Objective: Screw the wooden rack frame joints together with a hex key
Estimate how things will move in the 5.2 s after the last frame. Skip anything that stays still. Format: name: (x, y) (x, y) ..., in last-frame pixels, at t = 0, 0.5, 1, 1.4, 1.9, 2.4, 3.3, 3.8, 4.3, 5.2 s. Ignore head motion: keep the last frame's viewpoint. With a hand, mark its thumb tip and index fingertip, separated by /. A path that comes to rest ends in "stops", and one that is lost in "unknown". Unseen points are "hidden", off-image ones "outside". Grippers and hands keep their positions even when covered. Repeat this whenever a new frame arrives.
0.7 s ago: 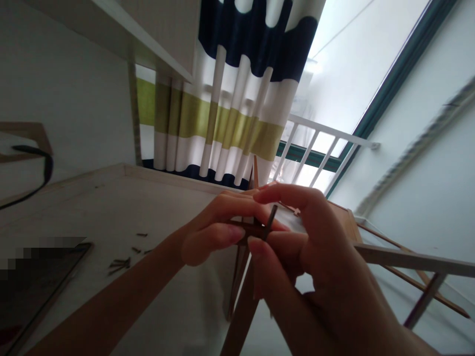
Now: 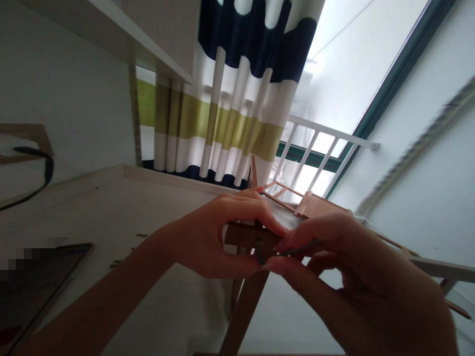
metal hex key: (267, 256) (270, 261) (269, 260) (266, 258) (263, 259) (263, 262) (256, 253) (256, 237) (237, 219) (255, 247)
wooden rack frame: (297, 227) (352, 259) (353, 260) (355, 260) (365, 255) (353, 251) (350, 253) (354, 255) (396, 261) (379, 258)
dark metal screw: (258, 242) (261, 241) (262, 240) (260, 240) (257, 237) (257, 238) (257, 234) (256, 233) (273, 226) (256, 229)
left hand: (264, 268)/(281, 248) (262, 257)/(298, 233) (261, 257)/(302, 234) (258, 255)/(299, 237) (266, 262)/(297, 232) (266, 259)/(299, 234) (255, 246)/(296, 228) (262, 244)/(294, 225) (261, 231)/(278, 198) (257, 248)/(287, 208)
right hand: (281, 265)/(293, 252) (294, 271)/(296, 272) (283, 276)/(281, 265) (282, 273)/(291, 225) (275, 278)/(284, 232) (270, 288)/(279, 243) (258, 310)/(243, 282) (211, 318)/(222, 287) (251, 237)/(238, 234) (253, 298)/(242, 273)

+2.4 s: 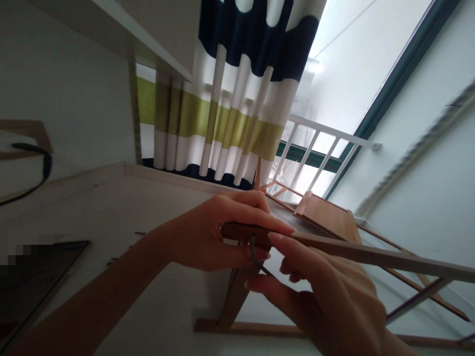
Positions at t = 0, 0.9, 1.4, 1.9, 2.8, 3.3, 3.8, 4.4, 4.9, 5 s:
metal hex key: (258, 262) (251, 253) (251, 236) (231, 218) (251, 247) (256, 234) (285, 211) (280, 231) (276, 246) (275, 247)
wooden rack frame: (349, 252) (346, 255) (350, 256) (393, 263) (375, 260) (372, 261) (397, 263) (427, 265) (405, 245) (399, 246)
dark metal screw: (252, 237) (253, 233) (251, 232) (268, 226) (252, 229) (256, 230) hidden hidden hidden hidden
left hand: (262, 259)/(295, 234) (251, 246)/(292, 228) (257, 244)/(290, 226) (257, 231)/(275, 197) (253, 248)/(284, 208) (261, 240)/(275, 225) unknown
right hand: (264, 289)/(274, 243) (251, 311)/(237, 282) (202, 319)/(215, 287) (245, 237)/(231, 233) (247, 298)/(236, 273) (202, 302)/(206, 275) (275, 218)/(282, 217) (291, 236)/(292, 208) (296, 246)/(300, 238) (297, 247)/(300, 239)

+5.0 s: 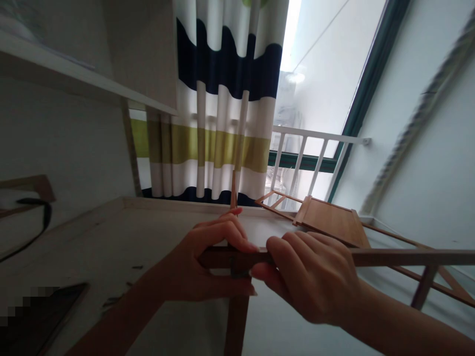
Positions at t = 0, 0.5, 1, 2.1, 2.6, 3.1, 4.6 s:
metal hex key: (240, 274) (239, 277) (238, 280) (225, 287) (224, 282) (223, 273) (214, 277)
wooden rack frame: (360, 258) (359, 260) (361, 261) (348, 261) (357, 262) (407, 270) (340, 270)
left hand: (247, 289)/(249, 257) (246, 283)/(249, 256) (243, 286)/(260, 252) (245, 288)/(254, 253) (248, 285)/(262, 254) (245, 271)/(251, 255) (239, 283)/(255, 255)
right hand: (258, 272)/(271, 261) (254, 285)/(272, 264) (260, 287)/(271, 265) (211, 340)/(206, 317) unknown

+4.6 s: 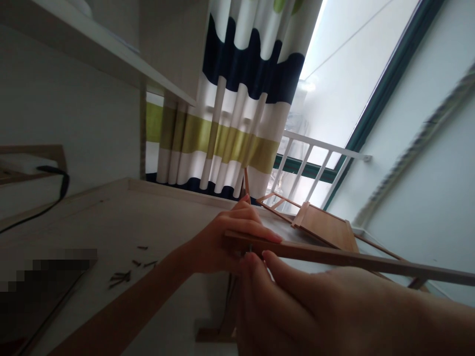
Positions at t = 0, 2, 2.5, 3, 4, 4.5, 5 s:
metal hex key: (245, 254) hidden hidden (273, 311) hidden hidden hidden
wooden rack frame: (353, 260) (362, 256) (378, 256) (400, 293) (333, 275) (295, 261) (307, 266)
left hand: (257, 266)/(276, 242) (263, 235)/(276, 241) (266, 232)/(273, 242) (244, 277)/(236, 216) outside/(236, 310) outside/(224, 299) (112, 312)/(128, 310)
right hand: (269, 325)/(243, 301) (237, 300)/(231, 268) (223, 291)/(229, 285) (287, 316)/(281, 323) (234, 313)/(232, 309) unknown

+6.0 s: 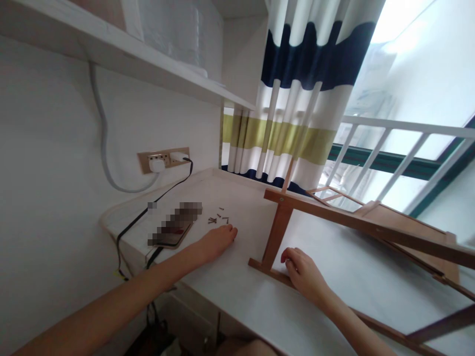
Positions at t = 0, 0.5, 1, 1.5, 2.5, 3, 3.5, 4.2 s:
wooden rack frame: (371, 257) (428, 306) (457, 321) (443, 310) (447, 309) (449, 308) (452, 311) (464, 317)
left hand: (231, 238)/(233, 240) (233, 261)/(235, 254) (242, 287)/(250, 284) (255, 279)/(255, 273) (262, 278)/(261, 274) (262, 276)/(263, 273) (262, 275)/(264, 272) (263, 272)/(264, 272)
right hand: (291, 261)/(282, 263) (264, 270)/(273, 263) (266, 274)/(273, 266) (269, 270)/(276, 266) unknown

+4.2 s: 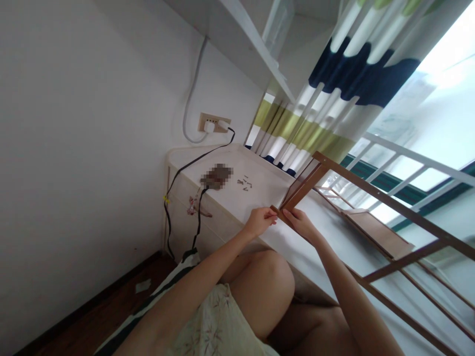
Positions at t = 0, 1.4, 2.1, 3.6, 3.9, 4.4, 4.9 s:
wooden rack frame: (390, 247) (398, 254) (395, 256) (401, 265) stops
left hand: (278, 216)/(277, 218) (278, 219)/(276, 211) (276, 216)/(274, 199) (274, 220)/(277, 216) stops
right hand: (283, 212)/(283, 216) (283, 211)/(284, 216) (283, 212)/(284, 217) (289, 220)/(291, 220) (286, 225)/(289, 224) (294, 228)/(291, 218) (287, 230)/(284, 230)

